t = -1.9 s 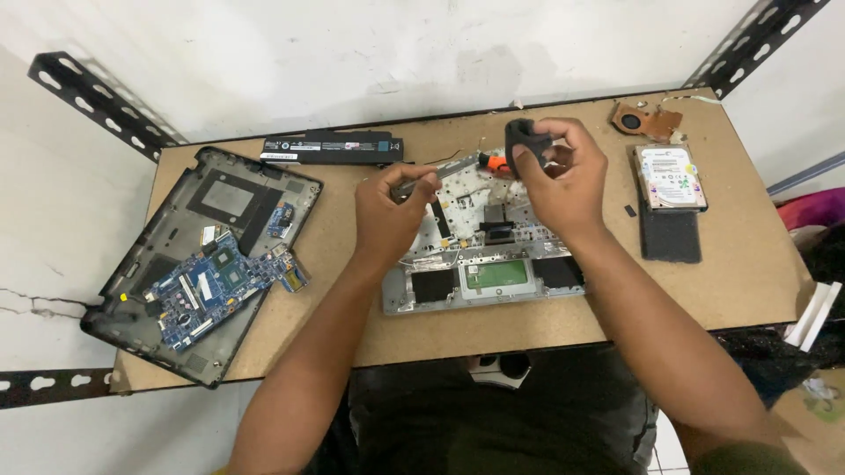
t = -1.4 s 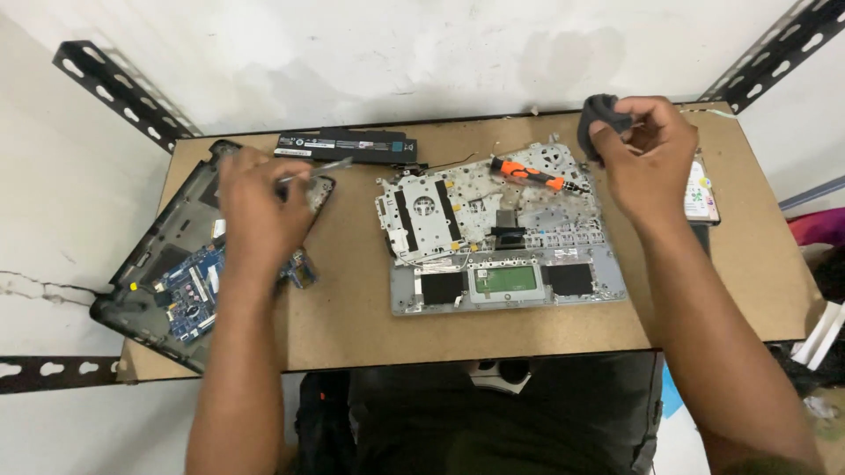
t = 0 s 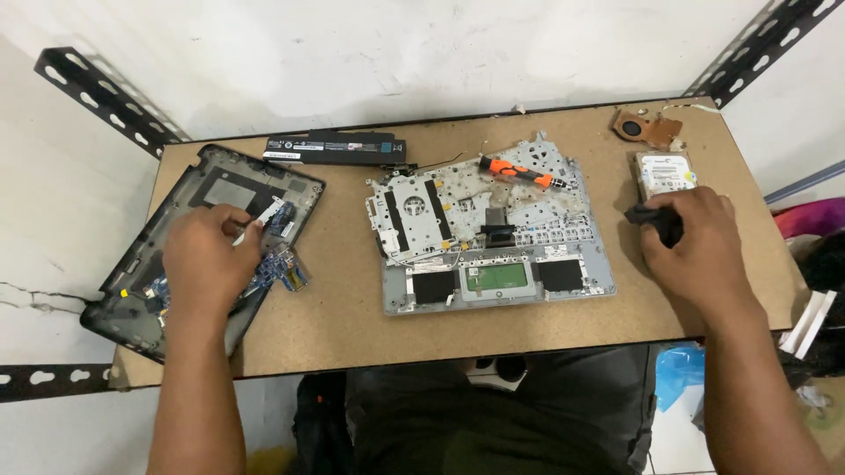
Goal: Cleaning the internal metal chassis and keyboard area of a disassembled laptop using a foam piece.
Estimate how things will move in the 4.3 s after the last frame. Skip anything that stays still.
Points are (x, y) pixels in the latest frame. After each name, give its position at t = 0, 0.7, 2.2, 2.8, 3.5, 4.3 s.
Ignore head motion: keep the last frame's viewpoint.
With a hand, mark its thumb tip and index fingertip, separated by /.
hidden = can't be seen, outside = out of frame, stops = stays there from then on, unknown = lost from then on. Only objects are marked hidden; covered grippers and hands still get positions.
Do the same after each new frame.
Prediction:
black foam piece: (656, 220) hidden (632, 231) stops
orange and black screwdriver: (520, 173) (520, 173) (458, 216) (260, 206) (265, 206) (252, 223)
left hand: (256, 227)/(248, 225) (388, 177)/(382, 175) (443, 231)/(444, 211) (262, 223)/(248, 207) (276, 212)/(251, 190) (378, 224)/(360, 191)
right hand: (647, 230)/(649, 204) (568, 203)/(571, 183) (493, 219)/(482, 201) (552, 185)/(554, 163) (552, 185)/(562, 160) (553, 181)/(569, 152)

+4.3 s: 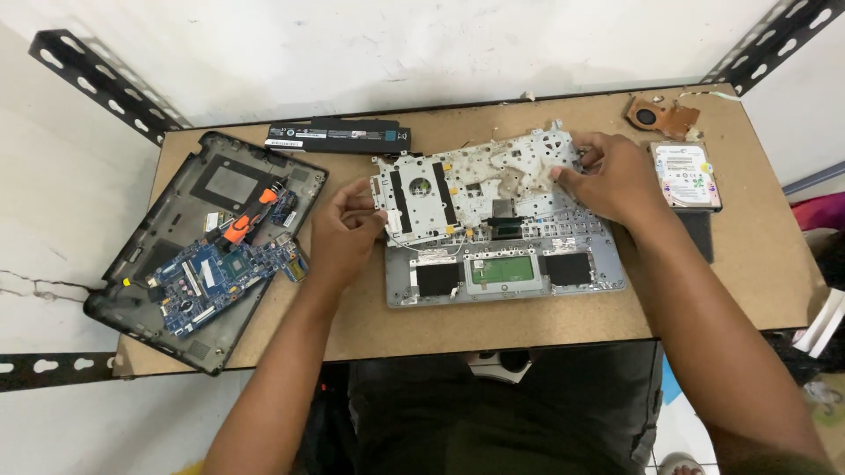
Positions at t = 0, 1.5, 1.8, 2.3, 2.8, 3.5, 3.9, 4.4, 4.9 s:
black foam piece: (649, 232) (649, 232) (649, 232) (649, 232) (649, 232) (649, 232) (649, 232) (648, 221) (637, 165)
perforated metal chassis plate: (475, 183) (475, 159) (482, 171) (483, 208) (471, 167) (473, 134) (480, 128) (472, 114) (466, 125)
left hand: (381, 217)/(363, 183) (418, 241)/(392, 199) (444, 267)/(414, 214) (433, 217)/(452, 210) (461, 180)/(463, 173) (495, 151)/(456, 143) (490, 128)/(485, 137) (488, 124)/(478, 128) (482, 130)/(468, 137)
right hand: (563, 174)/(580, 144) (565, 147)/(583, 106) (568, 153)/(579, 107) (538, 161)/(538, 109) (562, 139)/(556, 113) (579, 184)/(563, 160) (581, 146)/(578, 131) (638, 252)/(639, 207) (649, 180)/(649, 149)

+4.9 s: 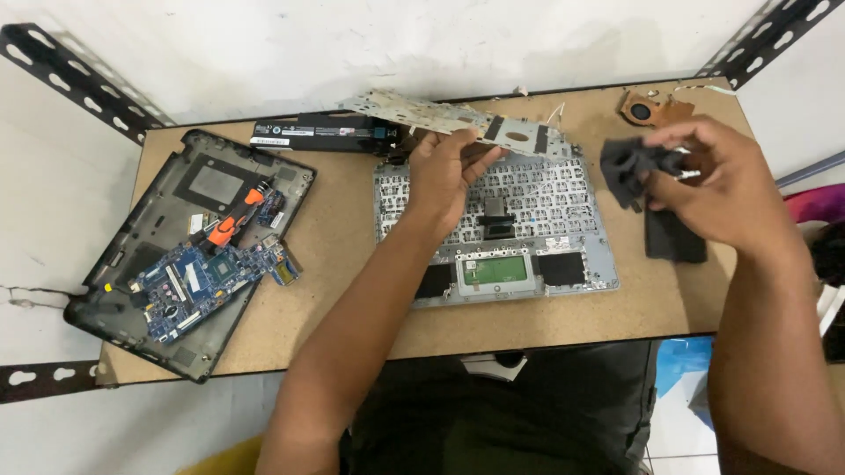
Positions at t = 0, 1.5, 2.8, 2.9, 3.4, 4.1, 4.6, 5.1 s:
black foam piece: (634, 168) (451, 118) (449, 83) (451, 70) (448, 69) (460, 70) (458, 62) (440, 53)
left hand: (475, 128)/(461, 135) (490, 146)/(480, 144) (492, 152)/(478, 154) (491, 149)/(471, 157) (488, 146)/(473, 150) (486, 146)/(470, 154) (491, 150)/(481, 153) (494, 152)/(478, 158)
right hand: (646, 180)/(645, 148) (471, 121)/(455, 114) (461, 98)/(438, 92) (457, 85)/(445, 79) (448, 87)/(442, 75) (469, 82)/(458, 73) (463, 78)/(453, 70) (439, 67)/(438, 56)

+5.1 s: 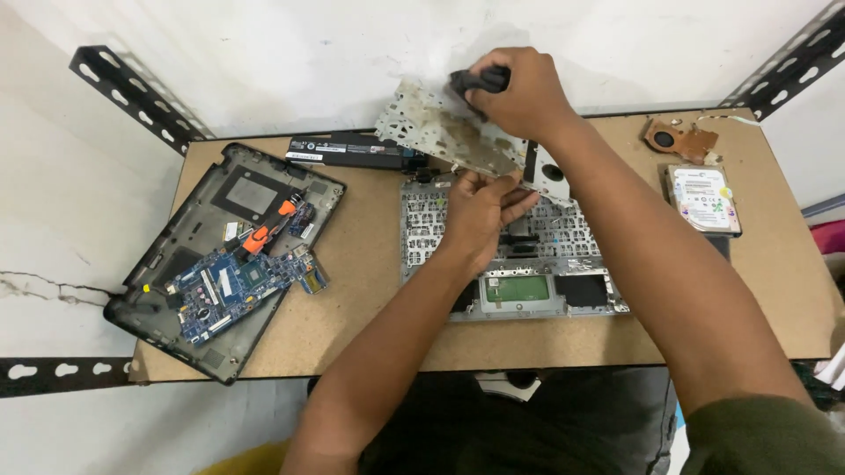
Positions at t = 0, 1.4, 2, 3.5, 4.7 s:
black foam piece: (477, 82) (484, 76) (522, 124) (549, 119) (548, 139)
perforated metal chassis plate: (481, 141) (478, 141) (473, 138) (468, 136) (465, 133)
left hand: (520, 173)/(504, 179) (520, 173)/(506, 172) (513, 169)/(502, 173) (505, 168)/(487, 180) (497, 163)/(482, 175)
right hand: (469, 92)/(469, 81) (483, 83)/(486, 66) (515, 130)/(519, 127) (542, 118)/(548, 106) (546, 141)/(546, 121)

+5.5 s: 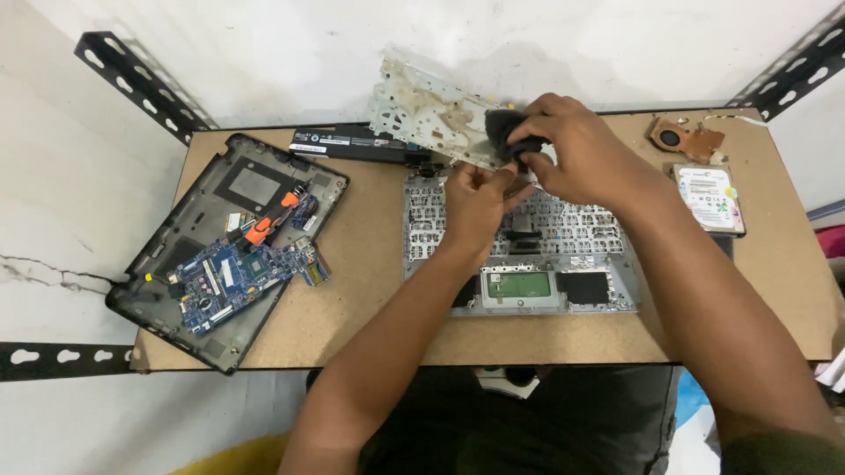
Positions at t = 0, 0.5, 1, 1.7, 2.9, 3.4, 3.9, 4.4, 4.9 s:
black foam piece: (510, 133) (510, 83) (486, 96) (493, 102) (497, 102) (495, 93) (513, 87) (509, 99) (537, 107)
left hand: (515, 166)/(508, 164) (517, 165)/(510, 164) (524, 170)/(519, 171) (526, 172)/(518, 176) (527, 173)/(515, 180) (528, 177)/(526, 169) (524, 171)/(517, 172) (528, 176)/(520, 178) (528, 178)/(523, 175)
right hand: (529, 156)/(518, 140) (511, 113)/(512, 45) (500, 100)/(497, 94) (505, 120)/(485, 100) (510, 119)/(485, 99) (473, 101)/(476, 95) (517, 89)/(499, 86) (527, 106)/(505, 95) (524, 124)/(520, 111)

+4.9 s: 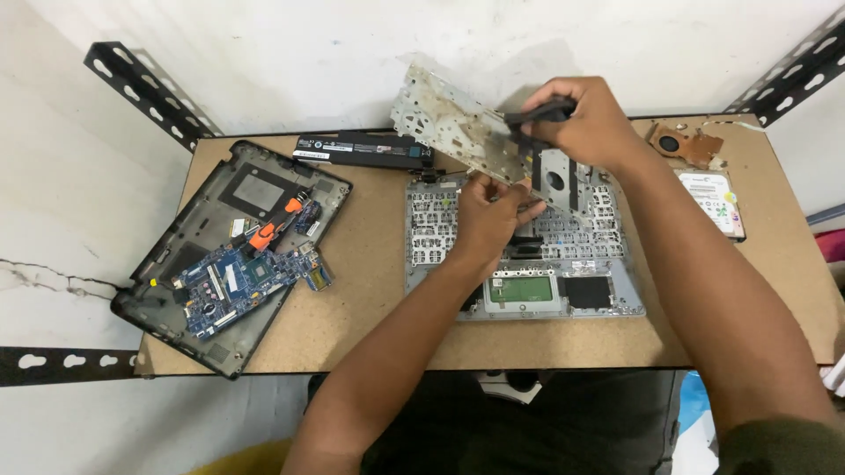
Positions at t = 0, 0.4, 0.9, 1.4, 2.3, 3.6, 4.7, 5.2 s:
black foam piece: (539, 115) (545, 105) (546, 94) (481, 87) (482, 71) (575, 100) (546, 132) (554, 137)
perforated metal chassis plate: (490, 140) (491, 141) (489, 140) (493, 138) (494, 138) (489, 125) (480, 132) (473, 127)
left hand: (530, 184)/(525, 181) (529, 181)/(511, 198) (528, 181)/(506, 199) (533, 182)/(523, 192) (534, 185)/(529, 180) (521, 172)/(505, 182) (506, 163)/(494, 141) (508, 148)/(474, 148)
right hand: (526, 131)/(522, 118) (529, 103)/(530, 99) (535, 102)/(541, 85) (477, 102)/(472, 79) (478, 79)/(475, 63) (568, 107)/(572, 105) (542, 136)/(553, 118) (549, 132)/(550, 114)

